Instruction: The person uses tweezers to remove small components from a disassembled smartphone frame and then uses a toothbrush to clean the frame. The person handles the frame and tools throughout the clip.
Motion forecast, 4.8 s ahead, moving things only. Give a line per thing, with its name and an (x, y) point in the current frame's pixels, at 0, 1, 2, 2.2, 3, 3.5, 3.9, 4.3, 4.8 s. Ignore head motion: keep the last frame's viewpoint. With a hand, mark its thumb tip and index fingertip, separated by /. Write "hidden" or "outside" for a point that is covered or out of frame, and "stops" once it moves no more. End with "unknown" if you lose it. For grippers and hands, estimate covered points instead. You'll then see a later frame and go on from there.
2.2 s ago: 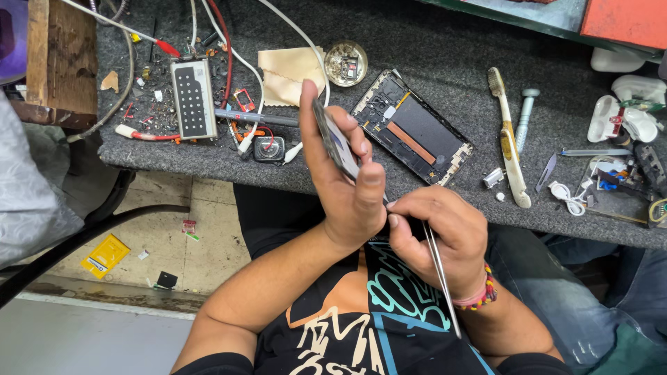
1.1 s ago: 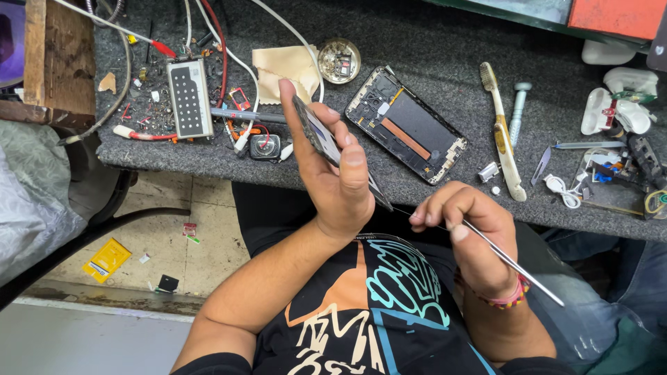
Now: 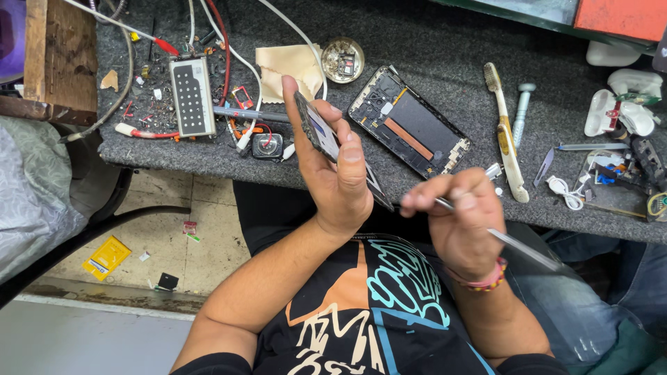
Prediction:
silver smartphone mid-frame: (333, 146) (330, 143) (334, 149) (332, 148) (344, 152) (361, 151) (369, 156) stops
metal tweezers: (498, 235) (432, 261) (484, 280) (445, 262) (434, 251) (425, 211) (434, 192) (434, 186) (414, 212)
left hand: (354, 142)/(292, 89) (350, 138)/(289, 85) (267, 120)/(314, 59) (269, 117)/(303, 58) (321, 101)/(314, 49) (363, 86)/(382, 54) (376, 90)/(406, 67) (378, 89)/(418, 81) (383, 88)/(422, 83)
right hand: (467, 197)/(457, 195) (396, 203)/(399, 203) (445, 242)/(423, 229) (412, 218)/(410, 218) (386, 217)/(409, 228) (376, 204)/(402, 209) (382, 181)/(408, 188) (386, 168)/(412, 177) (370, 194)/(396, 200)

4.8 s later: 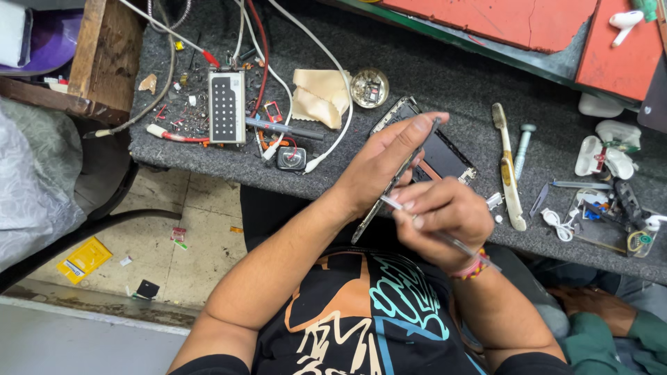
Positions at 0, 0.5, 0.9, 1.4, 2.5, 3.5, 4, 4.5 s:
metal tweezers: (440, 233) (424, 259) (421, 257) (424, 260) (429, 260) (432, 227) (433, 230) (459, 234)
left hand: (422, 122)/(449, 122) (404, 116)/(420, 103) (398, 112)/(417, 103) (404, 116)/(420, 102) (411, 126)/(425, 106) (398, 127)/(423, 107) (401, 128)/(425, 108) (406, 134)/(424, 105)
right hand: (399, 214)/(424, 221) (397, 205)/(404, 197) (395, 204)/(399, 198) (395, 208)/(400, 203) (402, 198)/(403, 192) (401, 170)/(406, 162) (408, 170)/(408, 164) (426, 169)/(431, 162)

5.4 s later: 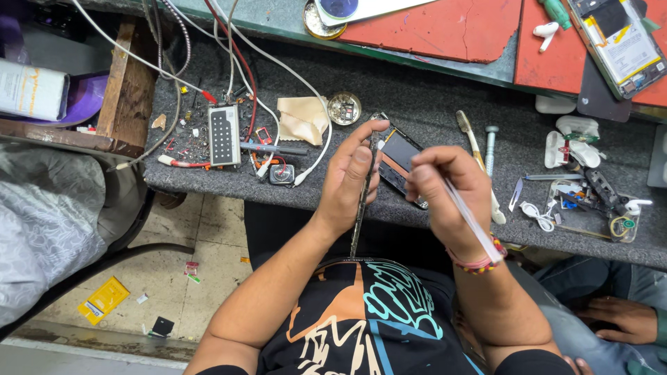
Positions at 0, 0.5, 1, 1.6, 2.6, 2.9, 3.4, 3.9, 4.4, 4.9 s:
silver smartphone mid-frame: (365, 190) (371, 197) (370, 196) (370, 198) (378, 197) (382, 202) (369, 200) (373, 200) (368, 199) (344, 194)
metal tweezers: (465, 211) (411, 220) (410, 219) (409, 217) (448, 217) (458, 209) (499, 211) (420, 218) (418, 239) (455, 220)
left hand: (365, 151)/(387, 124) (377, 163)/(383, 130) (380, 163)/(384, 131) (376, 162)/(384, 132) (391, 169)/(379, 134) (398, 172)/(385, 137) (382, 164)/(384, 135) (386, 167)/(386, 135) (380, 164)/(386, 133) (313, 138)/(388, 143)
right hand: (422, 169)/(419, 163) (383, 169)/(391, 161) (384, 168)/(392, 159) (380, 170)/(386, 161) (399, 177)/(398, 176) (405, 176)/(406, 181) (450, 164)/(435, 189) (388, 168)/(396, 162) (382, 195)/(385, 187) (419, 180)/(417, 175)

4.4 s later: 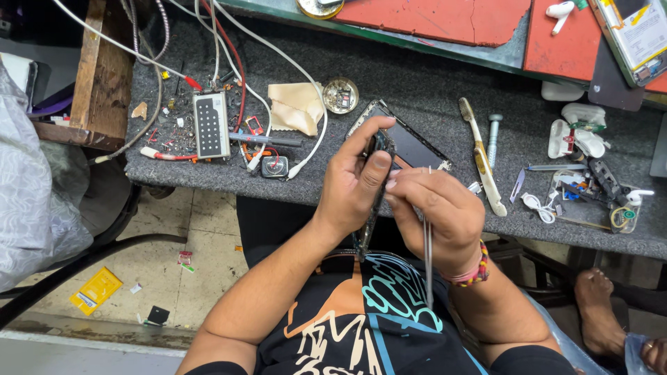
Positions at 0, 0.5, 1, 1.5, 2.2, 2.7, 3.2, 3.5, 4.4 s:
silver smartphone mid-frame: (374, 196) (348, 189) (365, 192) (369, 184) (370, 174) (369, 176) (370, 177) (368, 175) (366, 169)
metal tweezers: (428, 242) (468, 219) (470, 222) (442, 245) (448, 222) (449, 221) (463, 212) (483, 219) (460, 236)
left hand: (388, 159)/(393, 122) (314, 128)/(396, 133) (333, 126)/(399, 132) (365, 144)/(389, 139) (368, 152)/(383, 133) (367, 158)/(377, 135) (365, 157)/(373, 134) (363, 154)/(373, 134) (360, 149)/(373, 132)
right hand: (389, 192)/(393, 185) (429, 175)/(427, 169) (425, 179)/(425, 174) (404, 204)/(405, 194) (409, 182)/(407, 176) (407, 185)/(407, 180) (426, 178)/(417, 181) (449, 182)/(437, 186) (422, 211)/(422, 193)

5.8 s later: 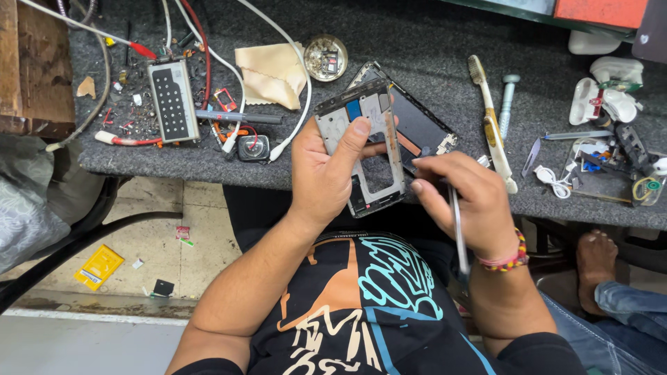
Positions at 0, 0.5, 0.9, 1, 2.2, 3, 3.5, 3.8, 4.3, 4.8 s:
silver smartphone mid-frame: (364, 149) (365, 150) (359, 140) (358, 138) (328, 133) (325, 128) (324, 128) (325, 127) (326, 126) (332, 129)
metal tweezers: (457, 224) (460, 206) (472, 227) (441, 236) (433, 245) (413, 225) (402, 222) (401, 223) (444, 231) (423, 222)
left hand: (361, 123)/(371, 104) (366, 127)/(380, 112) (349, 101)/(359, 83) (348, 99)/(357, 80) (297, 121)/(345, 102) (324, 117)/(339, 102) (327, 110)/(338, 99) (333, 112)/(338, 100) (319, 105)/(351, 100) (322, 113)/(361, 99)
right hand: (421, 186)/(423, 167) (414, 174)/(415, 172) (433, 190)/(436, 175) (411, 209)/(419, 183) (392, 191)/(390, 176) (392, 177)/(397, 172) (385, 175)/(388, 173) (386, 176)/(389, 173) (422, 179)/(425, 179) (391, 182)/(394, 170)

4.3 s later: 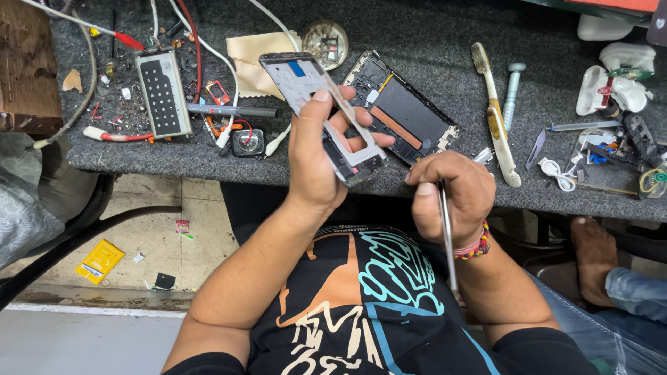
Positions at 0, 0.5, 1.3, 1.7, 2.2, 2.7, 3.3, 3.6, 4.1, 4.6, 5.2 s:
silver smartphone mid-frame: (324, 119) (331, 121) (323, 119) (321, 119) (327, 120) (321, 120) (326, 119) (334, 122) (339, 135) (361, 166) (379, 208)
metal tweezers: (446, 227) (424, 218) (434, 227) (459, 231) (438, 229) (406, 219) (423, 224) (479, 226) (466, 218) (521, 204) (511, 260)
left hand: (317, 96)/(350, 91) (320, 105)/(361, 90) (321, 107)/(338, 85) (310, 107)/(346, 80) (310, 113)/(361, 90) (320, 116)/(333, 88) (325, 118)/(346, 86) (272, 110)/(363, 86) (277, 104)/(375, 111) (311, 156)/(401, 133) (416, 255)/(374, 156)
right hand: (423, 173)/(427, 173) (392, 176)/(394, 164) (410, 170)/(416, 169) (422, 181)/(418, 181) (402, 193)/(405, 193) (357, 198)/(364, 189) (380, 195)/(382, 192) (478, 196)/(440, 191) (421, 185)/(439, 193) (478, 162)/(499, 166) (469, 243)/(487, 241)

